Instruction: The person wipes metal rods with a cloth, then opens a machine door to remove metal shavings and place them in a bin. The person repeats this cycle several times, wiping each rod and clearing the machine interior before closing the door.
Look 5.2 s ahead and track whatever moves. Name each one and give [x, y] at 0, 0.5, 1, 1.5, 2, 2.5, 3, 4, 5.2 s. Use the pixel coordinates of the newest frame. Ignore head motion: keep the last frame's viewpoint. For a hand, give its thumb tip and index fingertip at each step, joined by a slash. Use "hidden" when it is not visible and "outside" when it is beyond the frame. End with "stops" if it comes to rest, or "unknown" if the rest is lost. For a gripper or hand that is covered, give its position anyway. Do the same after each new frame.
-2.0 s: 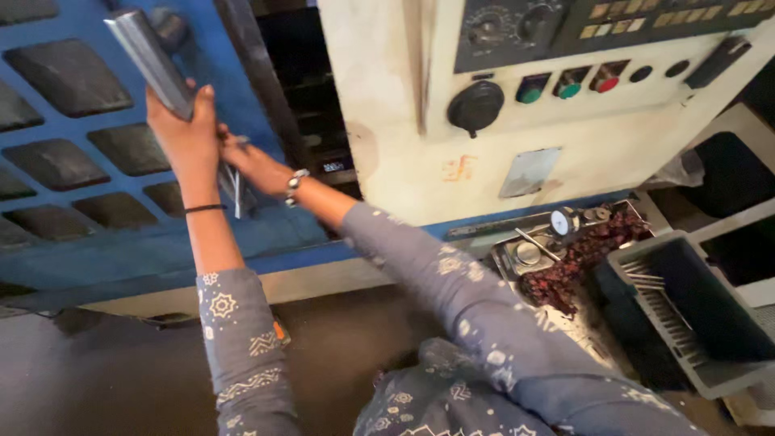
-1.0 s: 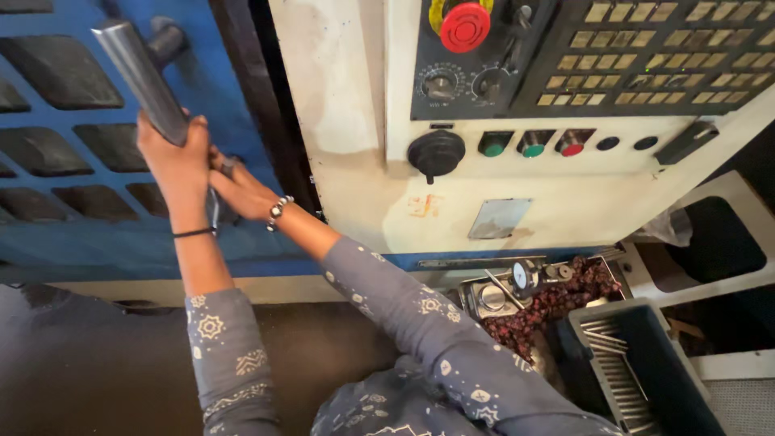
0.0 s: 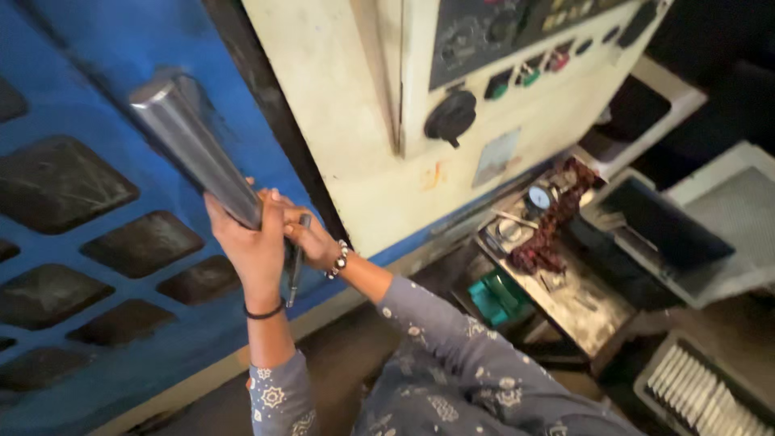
blue sliding machine door with dark windows: [139, 230] [147, 241] [127, 250] [121, 279] [135, 257] [178, 235] [187, 235] [197, 233] [162, 270]
slim steel rod: [297, 260] [301, 264] [306, 265] [326, 246] [326, 259] [323, 251] [323, 253] [327, 251] [343, 241]
left hand: [273, 192]/[241, 181] [274, 194]/[242, 182] [286, 188]/[254, 182] [308, 175]/[276, 171] [314, 179]/[282, 175] [301, 183]/[271, 173] [303, 184]/[272, 173] [304, 182]/[275, 175] [329, 170]/[303, 170]
right hand: [284, 229]/[261, 223] [287, 232]/[259, 222] [294, 226]/[277, 224] [315, 209]/[292, 205] [312, 205]/[295, 200] [307, 220]/[281, 204] [307, 221]/[281, 201] [307, 219]/[284, 197] [333, 203]/[309, 190]

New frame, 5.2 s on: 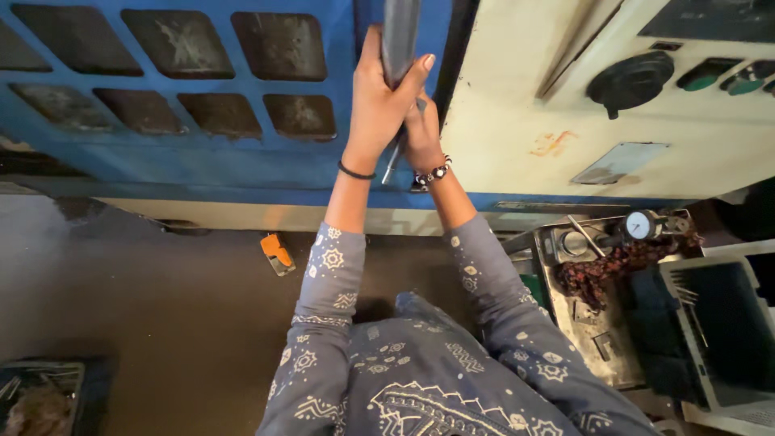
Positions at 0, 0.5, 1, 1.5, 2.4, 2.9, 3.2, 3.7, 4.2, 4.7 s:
blue sliding machine door with dark windows: [230, 73] [231, 72] [268, 57] [278, 51] stops
left hand: [429, 58]/[404, 45] [436, 61]/[413, 42] [424, 72]/[404, 47] [425, 71]/[403, 46] [428, 71]/[408, 45] stops

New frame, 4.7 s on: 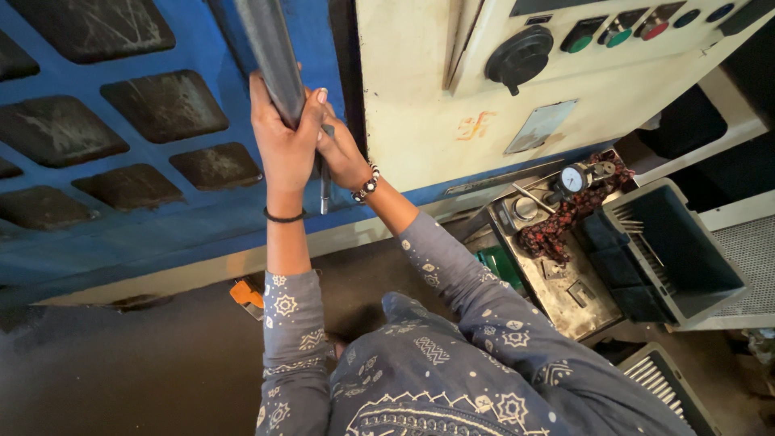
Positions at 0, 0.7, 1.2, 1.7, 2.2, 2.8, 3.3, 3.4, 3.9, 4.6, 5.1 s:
blue sliding machine door with dark windows: [157, 115] [165, 111] [163, 110] [159, 122] [128, 135] [68, 143] [18, 138] [7, 140] outside outside outside
slim steel rod: [325, 172] [326, 175] [327, 178] [322, 171] [307, 180] [275, 192] [293, 204] [317, 201] [337, 192] [192, 116] [204, 88]
left hand: [322, 93]/[293, 71] [320, 95]/[291, 75] [324, 97]/[295, 77] [324, 93]/[298, 76] [307, 114]/[284, 100] [266, 122]/[240, 116] [205, 143]/[173, 127] [192, 154]/[163, 141] [127, 200]/[93, 195] [61, 222]/[42, 233] [56, 229]/[38, 242]
right hand: [315, 133]/[291, 107] [313, 136]/[299, 95] [321, 139]/[295, 119] [322, 135]/[293, 111] [306, 148]/[280, 123] [270, 156]/[256, 143] [313, 140]/[281, 161] [327, 137]/[307, 160] [331, 157]/[323, 165] [175, 70]/[169, 79] [224, 57]/[200, 59]

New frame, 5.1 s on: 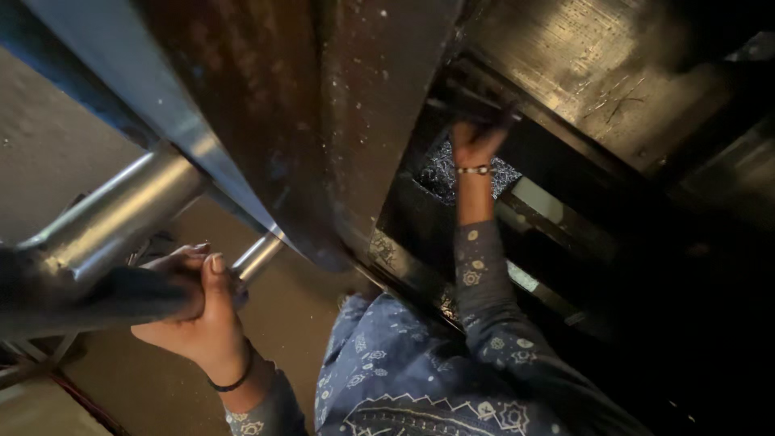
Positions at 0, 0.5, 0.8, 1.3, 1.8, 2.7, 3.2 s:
blue sliding machine door with dark windows: [170, 121] [189, 138] [132, 268] [119, 266] [166, 102] [167, 96] [198, 127]
slim steel rod: [466, 111] [461, 101] [458, 94] [452, 82] [451, 76] [452, 61] [461, 63]
slim steel rod: hidden [436, 119] [427, 118] [439, 132] [455, 145] [461, 125] [460, 125]
left hand: [214, 253]/[191, 255] [207, 273]/[151, 274] [197, 278]/[145, 284] [189, 281]/[156, 283] [204, 248]/[149, 247] [233, 210]/[206, 218] [241, 211]/[212, 213]
right hand: [517, 103]/[494, 83] [495, 79]/[460, 76] [458, 64]/[436, 87] [418, 125]/[468, 102] [428, 139]/[468, 88] [442, 127]/[474, 76] [443, 125]/[480, 79]

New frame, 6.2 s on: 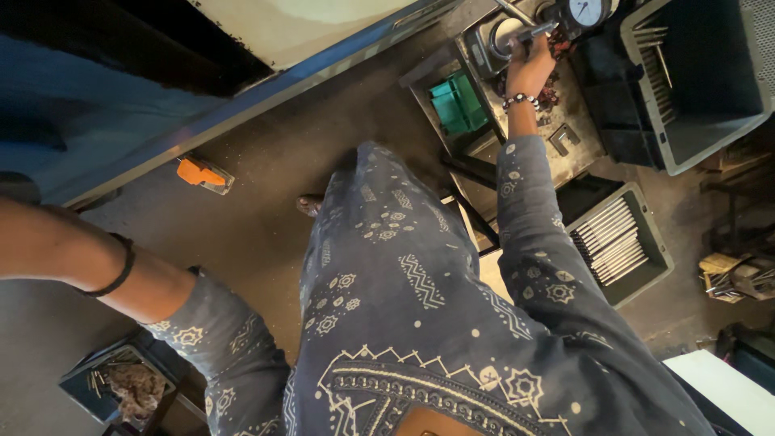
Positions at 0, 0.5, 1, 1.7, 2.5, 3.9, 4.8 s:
blue sliding machine door with dark windows: hidden hidden [51, 93] [111, 55] [111, 55] hidden hidden
right hand: [513, 33]/[528, 25] [512, 24]/[526, 20] [515, 22]/outside [237, 246]/[230, 243] outside/[106, 435] outside outside

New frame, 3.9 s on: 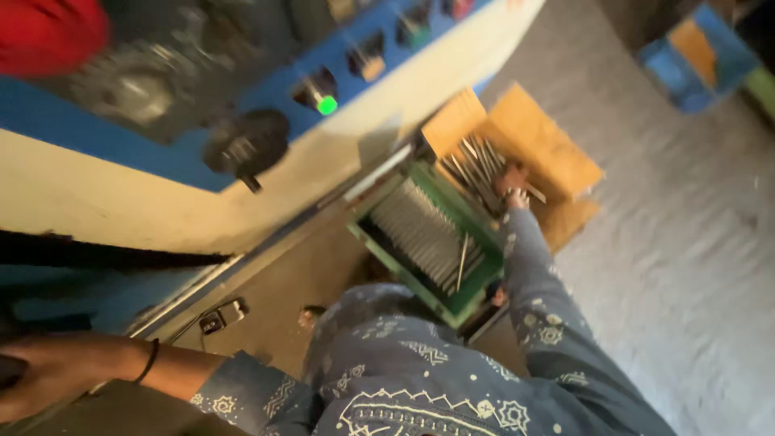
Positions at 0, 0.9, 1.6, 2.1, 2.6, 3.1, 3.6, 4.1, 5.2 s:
blue sliding machine door with peeling paint: [61, 312] outside outside outside outside outside outside outside hidden
slim steel rod: [528, 188] [403, 203] [20, 304] outside outside outside outside hidden hidden
slim steel rod: hidden hidden hidden hidden outside outside hidden hidden [227, 208]
right hand: [491, 162]/[500, 159] [409, 207]/[401, 199] [16, 313]/outside outside outside outside outside outside [209, 190]/[202, 178]

